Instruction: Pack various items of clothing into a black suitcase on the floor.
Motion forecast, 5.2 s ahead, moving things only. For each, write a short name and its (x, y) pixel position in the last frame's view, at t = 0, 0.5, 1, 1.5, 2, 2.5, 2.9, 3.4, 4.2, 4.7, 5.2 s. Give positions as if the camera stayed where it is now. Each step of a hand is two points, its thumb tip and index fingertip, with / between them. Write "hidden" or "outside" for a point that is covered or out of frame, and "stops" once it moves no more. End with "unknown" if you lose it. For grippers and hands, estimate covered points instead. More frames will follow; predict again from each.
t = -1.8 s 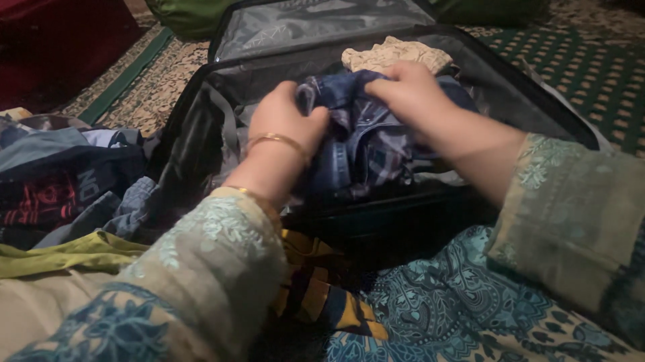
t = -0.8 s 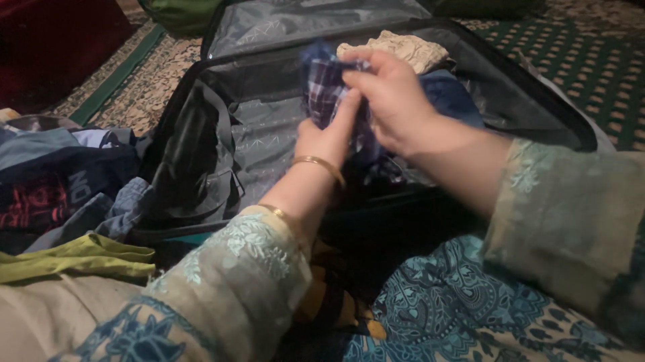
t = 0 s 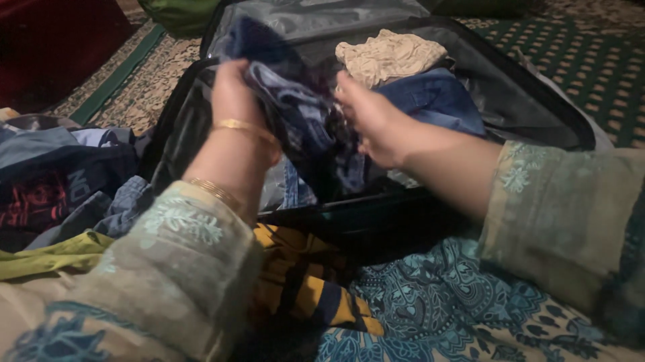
blue plaid and denim garment: (302, 121) (303, 93) (322, 101) (334, 96) (347, 112) (396, 125) (427, 135) (452, 147) (431, 148) (433, 158) (434, 158)
left hand: (243, 61)/(273, 67) (219, 39)/(253, 45) (260, 52)/(294, 40) (262, 62)/(308, 42) (276, 80)/(317, 99) (345, 121)/(348, 129) (368, 138)/(350, 128) (420, 174)/(376, 126) (433, 183)/(426, 175) (420, 183)/(406, 171) (423, 183)/(406, 174)
right hand: (342, 73)/(335, 95) (371, 44)/(317, 81) (344, 107)/(311, 113) (366, 82)/(338, 86) (380, 81)/(357, 87) (414, 100)/(407, 108) (451, 111)/(453, 106) (485, 141)/(494, 143) (445, 177)/(438, 130) (446, 188)/(440, 142) (460, 189)/(440, 163)

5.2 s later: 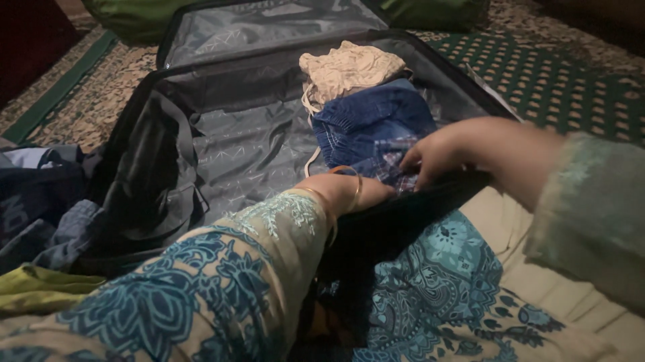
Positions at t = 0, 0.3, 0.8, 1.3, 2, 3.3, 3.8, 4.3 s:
blue plaid and denim garment: (395, 166) (391, 169) (411, 165) (411, 165) (411, 165) (411, 165) hidden hidden
light blue shorts with suspenders: (68, 231) (68, 231) (68, 231) (68, 231) (61, 241) (273, 147) (258, 143) (261, 153)
left hand: (387, 189)/(372, 181) (387, 189)/(369, 184) (293, 186)/(260, 168) (104, 165)/(139, 204) (93, 201)/(138, 215) (320, 166)/(323, 173) (154, 113)/(197, 96) (246, 121)/(257, 114)
right hand: (421, 194)/(401, 170) (413, 187)/(404, 176) (319, 185)/(317, 149) (284, 205)/(282, 162) (283, 205)/(276, 158) (343, 116)/(338, 113) (351, 102)/(345, 101) (347, 103)/(337, 111)

